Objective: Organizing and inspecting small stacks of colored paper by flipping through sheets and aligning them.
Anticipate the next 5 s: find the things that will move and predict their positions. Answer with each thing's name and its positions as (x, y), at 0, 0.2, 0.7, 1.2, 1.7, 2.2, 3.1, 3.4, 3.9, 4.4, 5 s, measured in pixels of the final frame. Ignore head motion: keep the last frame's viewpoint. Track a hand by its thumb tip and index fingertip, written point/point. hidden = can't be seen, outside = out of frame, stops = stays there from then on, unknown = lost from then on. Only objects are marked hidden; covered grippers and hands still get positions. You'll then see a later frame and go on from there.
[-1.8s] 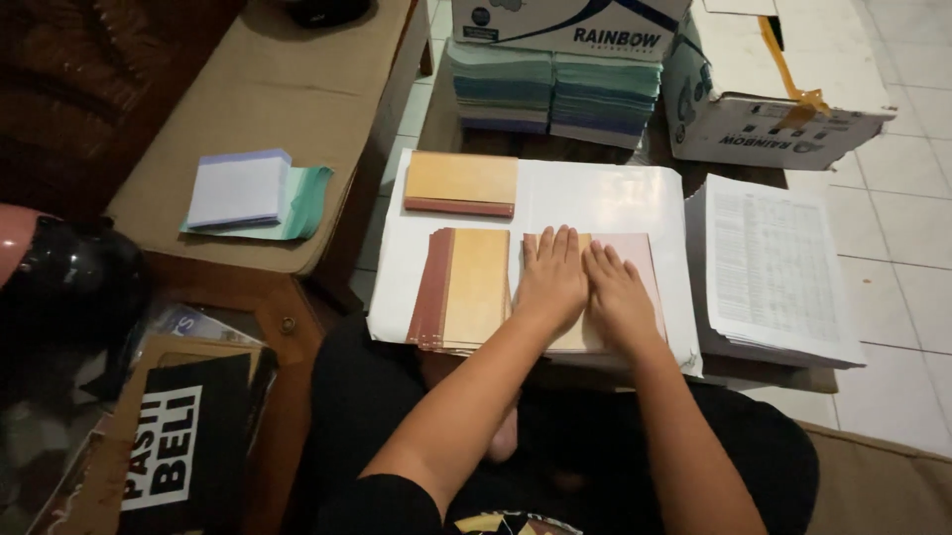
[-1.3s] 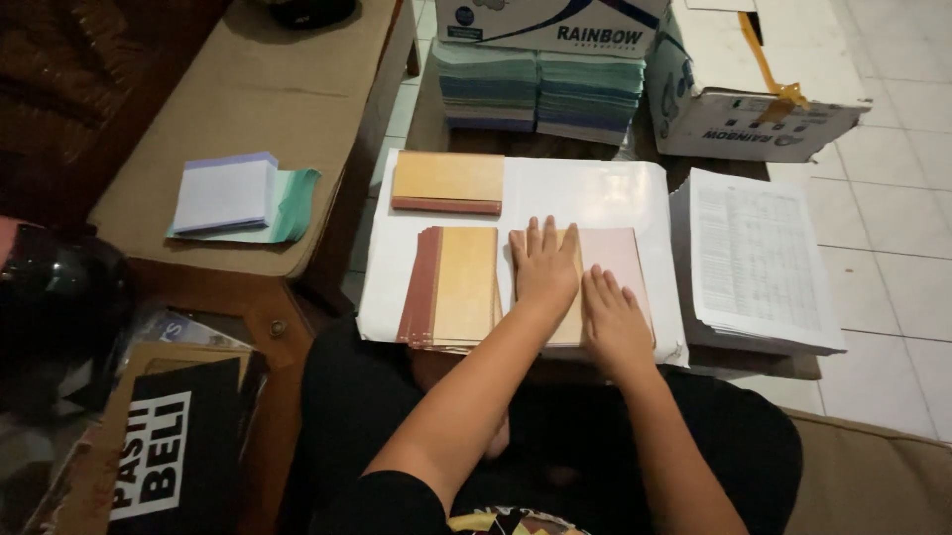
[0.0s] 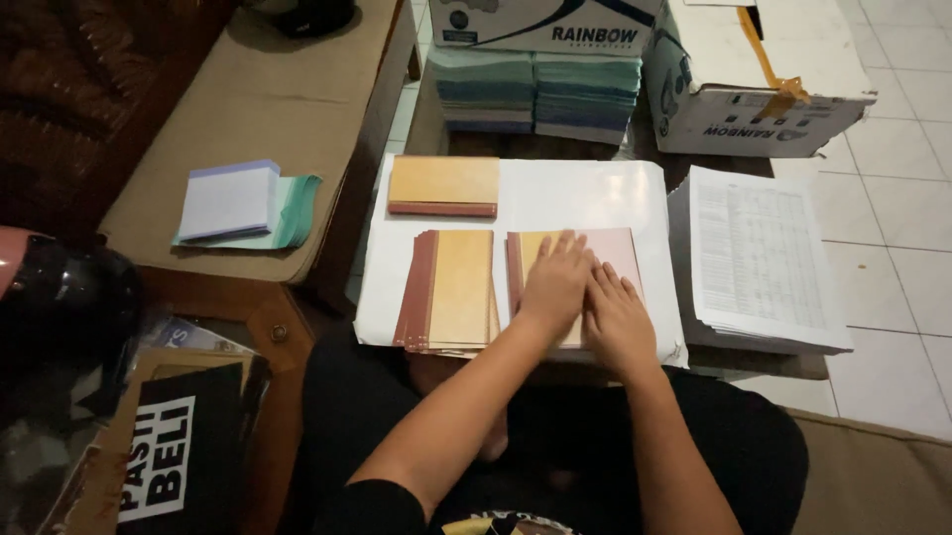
yellow and pink paper sheet with maroon edge: (546, 288) (542, 289) (534, 280) (454, 289) stops
yellow and pink paper sheet with maroon edge: (610, 270) (610, 270) (610, 270) (610, 270) (610, 270) (610, 270) (610, 270) (605, 287) (596, 289) (558, 295) (542, 295)
left hand: (582, 271)/(591, 251) (581, 314)/(588, 276) (551, 324)/(573, 304) (601, 365)/(588, 342) (749, 528)/(721, 496) (610, 318)/(606, 299) (569, 290)/(564, 271) (598, 310)/(601, 278) (581, 300)/(585, 294) (570, 285)/(564, 240) (576, 284)/(579, 250)
right hand: (585, 308)/(579, 269) (586, 305)/(579, 270) (589, 307)/(581, 269) (586, 312)/(578, 272) (574, 304)/(574, 266) (574, 312)/(574, 272) (631, 291)/(654, 271) (628, 296)/(652, 279) (634, 290)/(598, 280) (589, 306)/(581, 284) (591, 306)/(581, 266)

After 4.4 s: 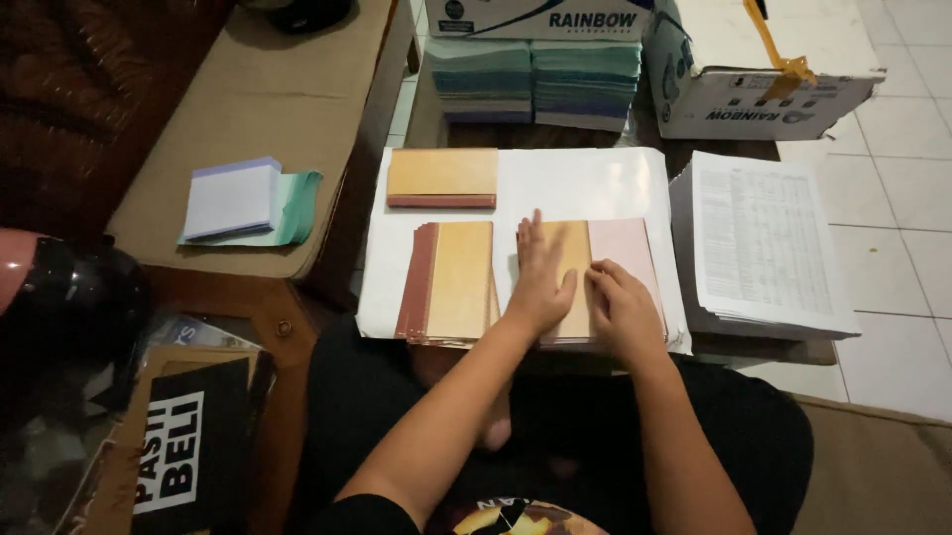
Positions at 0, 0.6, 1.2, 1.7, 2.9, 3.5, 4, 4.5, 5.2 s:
yellow and pink paper sheet with maroon edge: (558, 281) (548, 283) (548, 283) (552, 282) (550, 305) (454, 279) stops
yellow and pink paper sheet with maroon edge: (622, 265) (622, 265) (622, 265) (622, 265) (622, 265) (622, 265) (622, 265) (590, 278) (576, 267)
left hand: (573, 272)/(566, 228) (579, 272)/(581, 238) (581, 257)/(587, 227) (583, 253)/(587, 226) (566, 378)/(596, 312) (513, 338)/(496, 286) (594, 292)/(596, 259) (596, 295)/(592, 261) (587, 266)/(593, 271)
right hand: (593, 293)/(585, 272) (595, 293)/(584, 254) (603, 325)/(593, 285) (593, 287)/(593, 254) (606, 278)/(599, 251) (589, 286)/(594, 258) (601, 287)/(600, 261) (651, 285)/(658, 278) (602, 297)/(586, 269)

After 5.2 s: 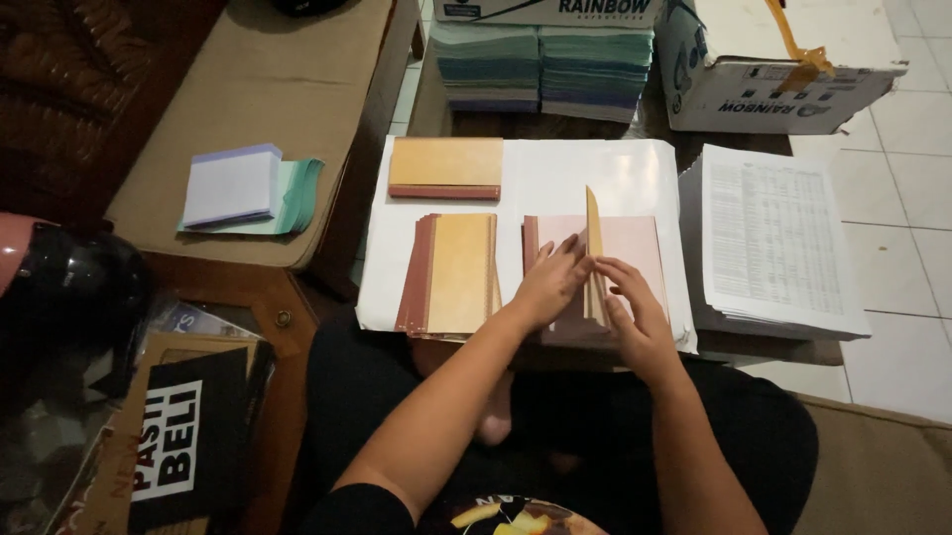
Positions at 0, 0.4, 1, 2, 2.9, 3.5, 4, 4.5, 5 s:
yellow and pink paper sheet with maroon edge: (589, 267) (588, 269) (566, 270) (562, 276) (561, 278) (561, 275) (563, 274) (553, 300) (461, 273)
left hand: (595, 262)/(600, 267) (596, 269)/(594, 275) (573, 261)/(544, 212) (583, 238)/(591, 211) (588, 236)/(596, 208) (601, 241)/(599, 214) (602, 223)/(597, 196) (563, 362)/(598, 315) (476, 315)/(497, 272)
right hand: (610, 295)/(594, 265) (667, 289)/(681, 253) (603, 290)/(592, 258) (606, 266)/(592, 226) (602, 264)/(598, 227) (609, 300)/(604, 261) (606, 284)/(617, 246) (615, 279)/(617, 252) (615, 282)/(619, 254)

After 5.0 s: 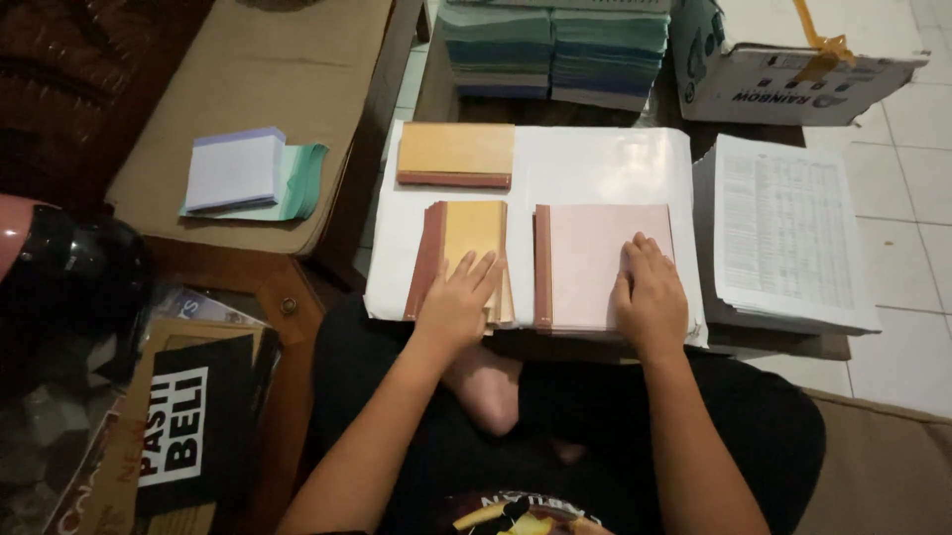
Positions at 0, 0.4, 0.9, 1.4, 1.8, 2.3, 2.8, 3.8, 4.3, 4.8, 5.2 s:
yellow and pink paper sheet with maroon edge: (604, 267) (604, 267) (619, 270) (610, 268) (613, 262) (591, 261) (570, 268) stops
left hand: (481, 306)/(503, 263) (584, 289)/(593, 247) (609, 283)/(609, 246) (610, 283)/(608, 247) (600, 259)/(609, 253) (586, 264)/(590, 271) (570, 273)/(578, 233) (581, 235)/(607, 209) (591, 231)/(600, 205) (601, 228)/(608, 205) (607, 228)/(613, 208)
right hand: (623, 274)/(627, 246) (622, 274)/(626, 247) (665, 273)/(672, 258) (677, 270)/(678, 258) (622, 282)/(614, 268) (687, 272)/(687, 248) (614, 298)/(595, 261) (619, 315)/(600, 268) (616, 314)/(604, 268) (608, 252)/(604, 216) (619, 317)/(613, 273)

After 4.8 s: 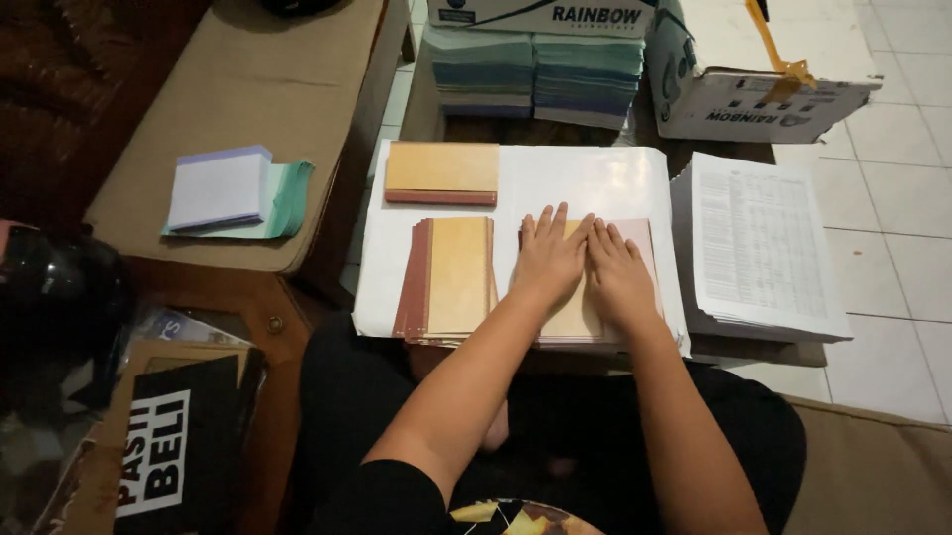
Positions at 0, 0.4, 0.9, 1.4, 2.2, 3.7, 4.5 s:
yellow and pink paper sheet with maroon edge: (559, 279) (559, 280) (559, 281) (559, 285) (448, 284) stops
yellow and pink paper sheet with maroon edge: (626, 267) (626, 267) (626, 267) (626, 267) (626, 267) (598, 280) (582, 275)
left hand: (584, 242)/(590, 219) (589, 242)/(595, 222) (589, 243)/(593, 221) (597, 331)/(606, 281) (482, 338)/(487, 294) (601, 299)/(591, 261) (574, 268)/(581, 246)
right hand: (592, 265)/(587, 230) (603, 328)/(597, 285) (598, 287)/(591, 248) (608, 287)/(607, 250) (610, 288)/(603, 252) (647, 289)/(658, 266) (597, 307)/(589, 278)

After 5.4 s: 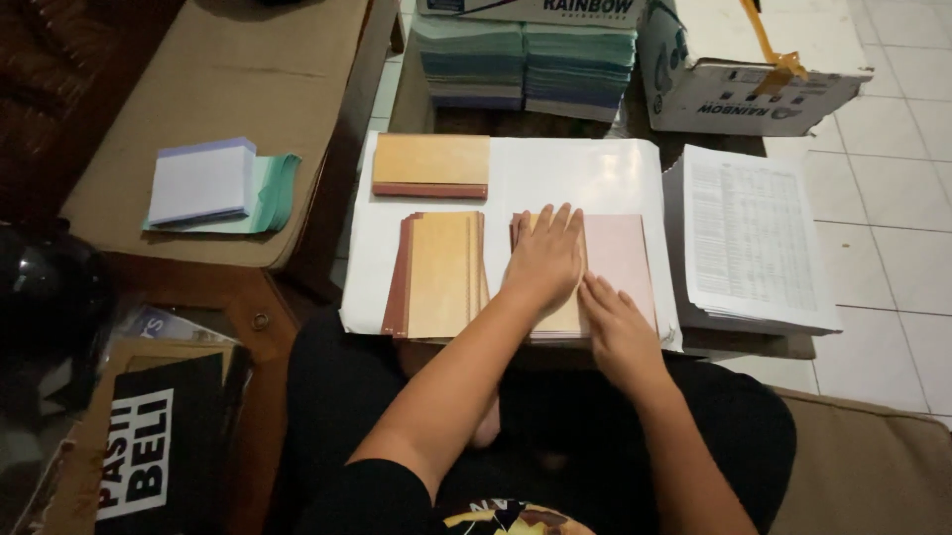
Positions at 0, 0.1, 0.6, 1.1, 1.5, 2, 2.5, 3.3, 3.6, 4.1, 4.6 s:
yellow and pink paper sheet with maroon edge: (549, 275) (547, 273) (540, 276) (550, 273) (546, 277) (552, 274) (548, 275) (551, 274) (552, 273) (552, 281) (445, 264)
left hand: (576, 246)/(581, 215) (576, 246)/(581, 215) (569, 246)/(572, 214) (571, 246)/(573, 213) (577, 243)/(585, 218) (582, 240)/(585, 215) (581, 230)/(583, 210) (584, 232)/(584, 210) (583, 229)/(583, 210) (583, 371)/(593, 295) (463, 306)/(484, 269)
right hand: (596, 322)/(578, 285) (591, 302)/(575, 264) (595, 326)/(581, 284) (583, 251)/(574, 215) (597, 329)/(588, 285) (587, 271)/(583, 233) (595, 314)/(588, 270) (591, 279)/(587, 240) (592, 285)/(586, 246) (600, 289)/(596, 251) (593, 284)/(596, 253)

